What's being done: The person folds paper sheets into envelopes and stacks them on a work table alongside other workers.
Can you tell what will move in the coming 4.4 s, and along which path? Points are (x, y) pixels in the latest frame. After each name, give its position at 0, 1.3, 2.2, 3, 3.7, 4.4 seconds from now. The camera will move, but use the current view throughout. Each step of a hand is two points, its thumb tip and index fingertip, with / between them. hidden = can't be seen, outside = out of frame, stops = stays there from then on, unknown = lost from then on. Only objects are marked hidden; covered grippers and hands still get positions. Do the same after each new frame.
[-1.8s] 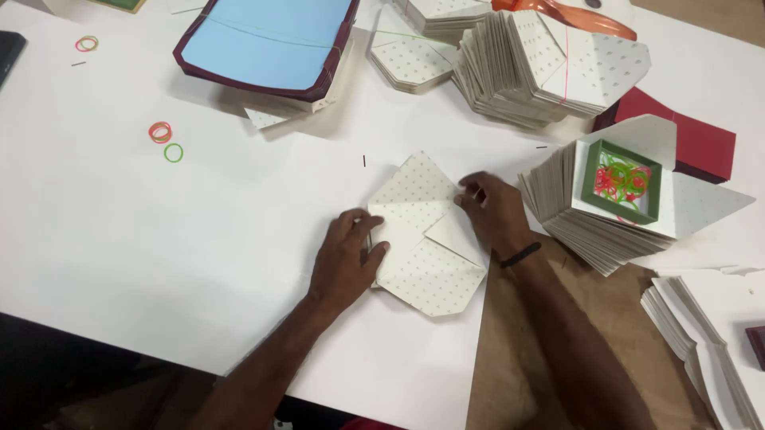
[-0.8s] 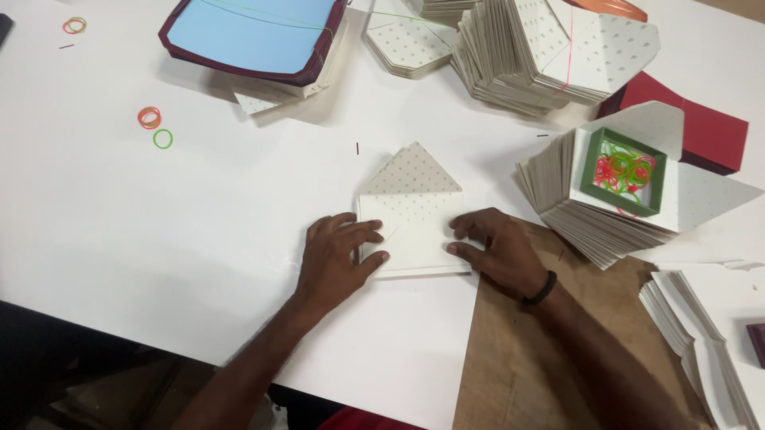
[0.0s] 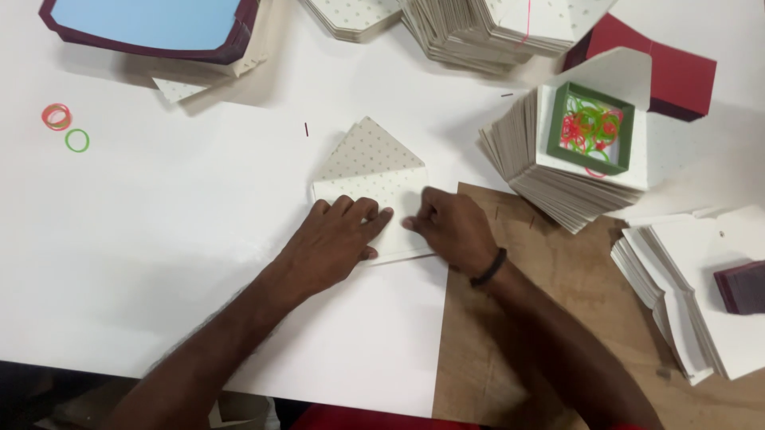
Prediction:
stack of cream dotted envelopes: (372, 213) (370, 211) (384, 268) (389, 225) stops
cream dotted paper envelope: (372, 205) (374, 202) (385, 246) (385, 223) stops
left hand: (375, 257)/(387, 213) (341, 268)/(330, 255) (355, 259)/(353, 235) (347, 274)/(367, 247) stops
right hand: (406, 226)/(433, 229) (399, 210)/(435, 166) (398, 242)/(399, 226) (616, 268)/(628, 276) (644, 294)/(705, 259) (625, 265)/(680, 208)

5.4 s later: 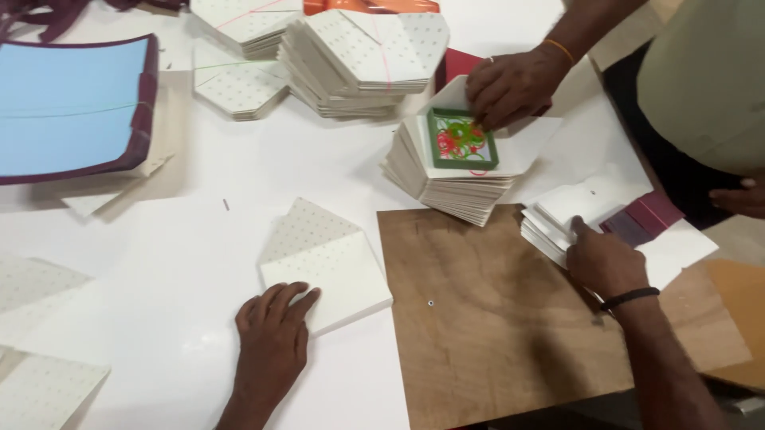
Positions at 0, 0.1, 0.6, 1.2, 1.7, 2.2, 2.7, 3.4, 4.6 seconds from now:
cream dotted paper envelope: (36, 343) (36, 343) (36, 343) (36, 343) (36, 343) (36, 343) (5, 348) (335, 264) (319, 261)
left hand: (303, 324)/(314, 294) (304, 325)/(315, 296) (302, 324)/(313, 294) (300, 319)/(313, 291) (297, 316)/(309, 288) (297, 314)/(296, 291) (301, 309)/(297, 268) (267, 292)/(261, 271) (314, 321)/(295, 284)
right hand: (579, 246)/(578, 218) (582, 238)/(586, 214) (588, 232)/(586, 216) (379, 314)/(374, 301) (353, 290)/(346, 262) (261, 302)/(247, 251) (73, 285)/(82, 273) (358, 214)/(361, 205) (373, 299)/(357, 264)

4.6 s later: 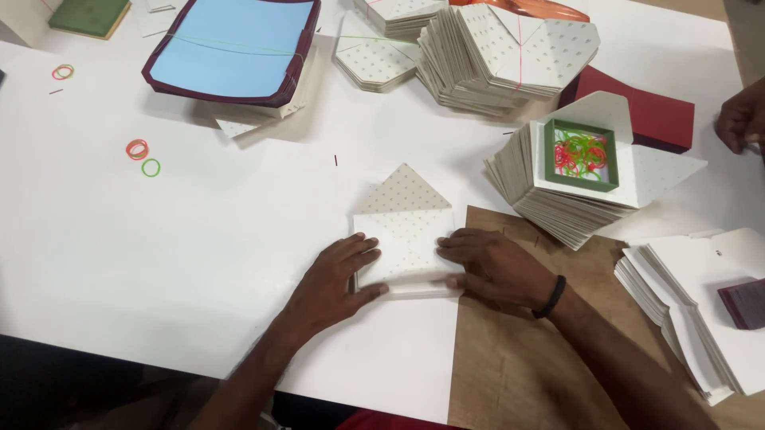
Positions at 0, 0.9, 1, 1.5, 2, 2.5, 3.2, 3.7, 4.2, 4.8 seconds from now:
left hand: (387, 292)/(376, 255) (396, 293)/(415, 253) (398, 296)/(414, 257) (396, 294)/(416, 252) (398, 292)/(413, 254) (367, 329)/(368, 286) (396, 288)/(384, 281) (390, 280)/(400, 256) (387, 276)/(383, 246) (380, 276)/(360, 227)
right hand: (447, 289)/(440, 252) (430, 268)/(452, 268) (419, 261)/(438, 261) (414, 141)/(402, 80) (413, 275)/(439, 273) (382, 286)/(404, 277) (439, 289)/(455, 279) (412, 309)/(410, 261) (416, 304)/(413, 258) (419, 254)/(439, 207)

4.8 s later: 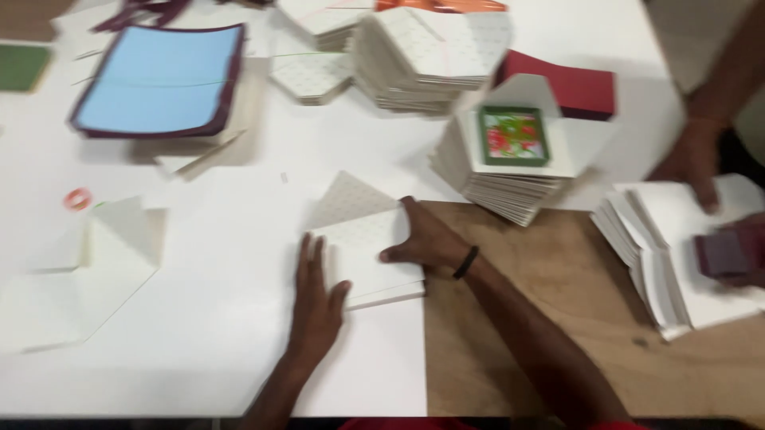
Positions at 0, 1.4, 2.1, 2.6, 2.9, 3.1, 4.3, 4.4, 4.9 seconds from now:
stack of cream dotted envelopes: (365, 250) (367, 267) (366, 271) (358, 251) (370, 256) stops
cream dotted paper envelope: (365, 245) (368, 258) (367, 261) (355, 248) (347, 248) (347, 248) hidden hidden hidden
cream dotted paper envelope: (81, 272) (81, 272) (81, 272) (81, 272) (81, 272) (81, 272) (376, 258) stops
left hand: (348, 283)/(320, 238) (349, 292)/(341, 277) (354, 297)/(340, 273) (348, 290)/(295, 242) (353, 294)/(349, 269) (355, 290)/(353, 271) (336, 274)/(328, 255) (339, 276)/(334, 255) (339, 325)/(347, 269)
right hand: (384, 256)/(399, 207) (396, 289)/(398, 238) (395, 287)/(395, 261) (383, 282)/(395, 231) (374, 269)/(389, 213) (227, 250)/(216, 234) (393, 213)/(395, 193) (395, 214)/(399, 191) (446, 283)/(409, 254)

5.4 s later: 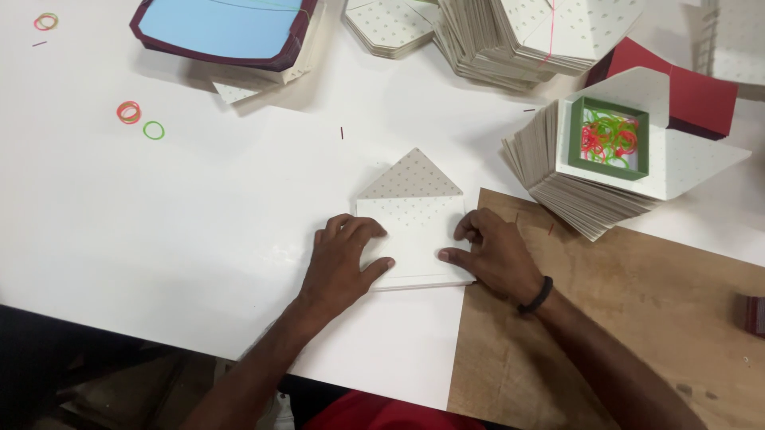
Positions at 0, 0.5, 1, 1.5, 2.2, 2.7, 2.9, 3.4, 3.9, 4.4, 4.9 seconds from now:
stack of cream dotted envelopes: (412, 234) (412, 234) (412, 234) (412, 234) (410, 229) (427, 266) (416, 251) (408, 232) (398, 226) stops
cream dotted paper envelope: (412, 228) (416, 226) (419, 225) (417, 228) (411, 224) (428, 249) (417, 239) (409, 230) (383, 216) stops
left hand: (391, 266)/(382, 236) (411, 280)/(421, 237) (415, 279)/(425, 237) (383, 304)/(384, 276) (377, 290)/(376, 274) (391, 262)/(368, 207) (390, 257)/(375, 226) (385, 271)/(341, 198) (379, 272)/(394, 252) (379, 270)/(387, 257) (380, 271)/(391, 251)
right hand: (442, 258)/(463, 244) (461, 264)/(491, 269) (447, 271)/(472, 269) (425, 278)/(453, 274) (424, 238)/(455, 188) (448, 257)/(477, 211) (429, 253)/(439, 230) (417, 267)/(453, 209) (426, 257)/(424, 244) (385, 243)/(384, 229) (343, 205)/(347, 198)

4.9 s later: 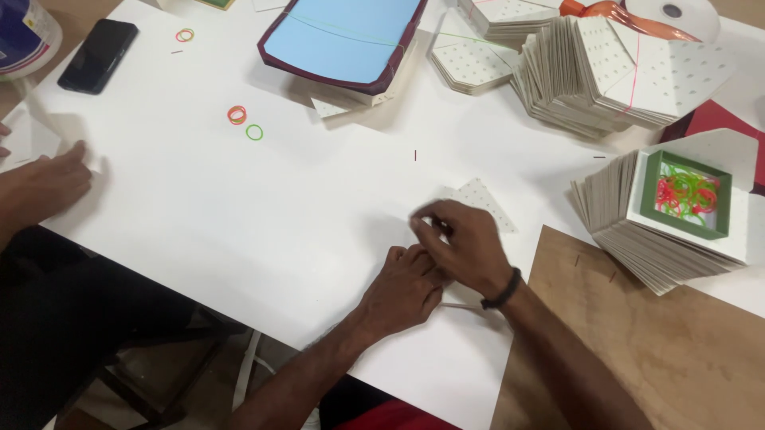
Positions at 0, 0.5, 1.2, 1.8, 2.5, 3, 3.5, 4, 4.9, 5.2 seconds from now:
cream dotted paper envelope: hidden hidden (212, 195) (489, 265) (472, 274) (473, 273) (471, 267) (475, 257) stops
left hand: (439, 292)/(451, 275) (437, 291)/(442, 277) (441, 286)/(443, 262) (430, 269)/(440, 261) (434, 279)/(436, 248) (435, 282)/(435, 263) (443, 330)/(439, 277) (455, 299)/(472, 276) (471, 313)/(484, 279) (437, 331)/(445, 303)
right hand: (417, 223)/(420, 218) (311, 199)/(317, 188) (258, 172)/(272, 165) (507, 218)/(504, 202) (486, 233)/(496, 218) (531, 261)/(530, 245) (519, 338)/(506, 281) (497, 293)/(524, 294) (489, 294)/(516, 299) (481, 290)/(507, 297)

